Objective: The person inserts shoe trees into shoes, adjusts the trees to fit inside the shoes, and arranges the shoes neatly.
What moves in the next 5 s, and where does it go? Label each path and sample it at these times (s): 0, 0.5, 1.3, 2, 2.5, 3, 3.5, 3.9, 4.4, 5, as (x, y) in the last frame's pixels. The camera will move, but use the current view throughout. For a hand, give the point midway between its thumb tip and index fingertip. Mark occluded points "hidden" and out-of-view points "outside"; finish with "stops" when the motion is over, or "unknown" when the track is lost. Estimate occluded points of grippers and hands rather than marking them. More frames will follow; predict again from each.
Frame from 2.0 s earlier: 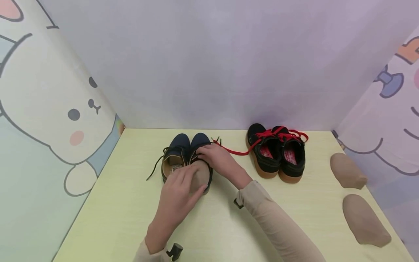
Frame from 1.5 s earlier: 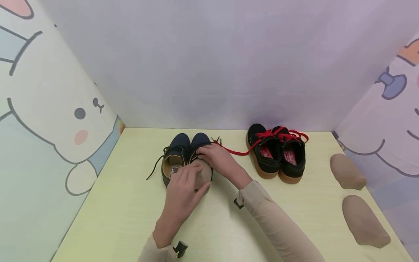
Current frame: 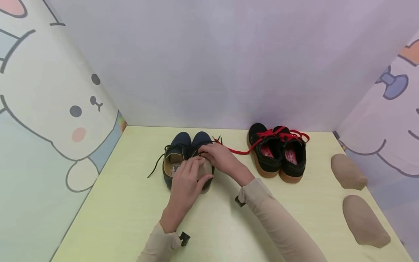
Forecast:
left hand: (208, 170) (206, 170) (206, 167) (206, 166) (205, 165) (201, 164) (197, 165) (196, 167) (196, 169) (197, 172)

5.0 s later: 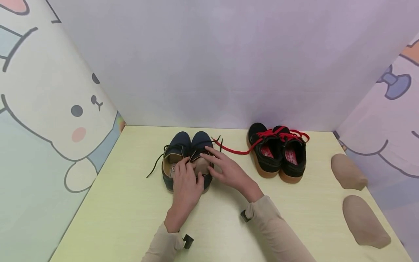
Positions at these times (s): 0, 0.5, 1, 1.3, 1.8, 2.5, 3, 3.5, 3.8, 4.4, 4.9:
left hand: (196, 173) (196, 173) (196, 172) (197, 178) (198, 178) (202, 182) stops
right hand: (203, 163) (204, 163) (203, 159) (202, 158) stops

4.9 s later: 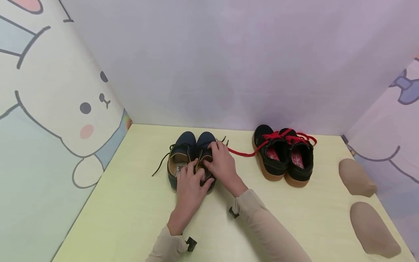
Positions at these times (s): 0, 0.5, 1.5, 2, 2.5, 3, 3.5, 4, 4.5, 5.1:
left hand: (207, 184) (208, 184) (214, 167) (237, 163) (255, 155) (265, 144) (272, 141) (277, 140) (278, 141) (278, 137)
right hand: (206, 156) (207, 156) (224, 159) (248, 166) (275, 178) (298, 188) (321, 197) (344, 208) (369, 220) (372, 230)

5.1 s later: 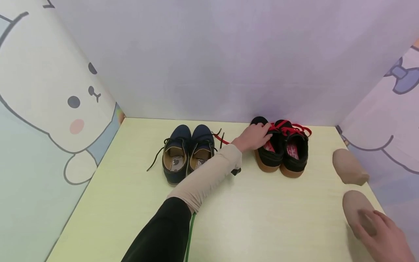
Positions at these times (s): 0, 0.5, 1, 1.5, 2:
beige shoe tree: (361, 213) (361, 214) (354, 203) (343, 193) (331, 184)
right hand: (364, 218) (366, 221) (362, 209) (349, 201) (336, 191)

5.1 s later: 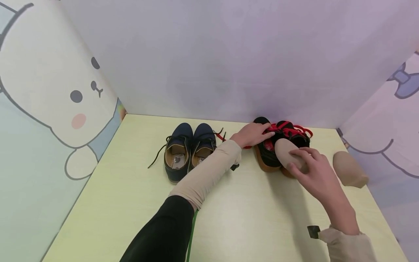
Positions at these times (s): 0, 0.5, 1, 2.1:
beige shoe tree: (290, 155) (287, 154) (285, 153) (277, 149)
right hand: (293, 160) (289, 159) (288, 158) (279, 151)

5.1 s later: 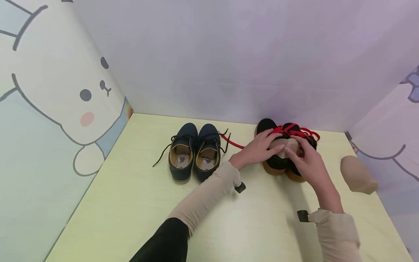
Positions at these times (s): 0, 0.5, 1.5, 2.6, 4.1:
right hand: (292, 143) (292, 142) (290, 141) (292, 146) (291, 155)

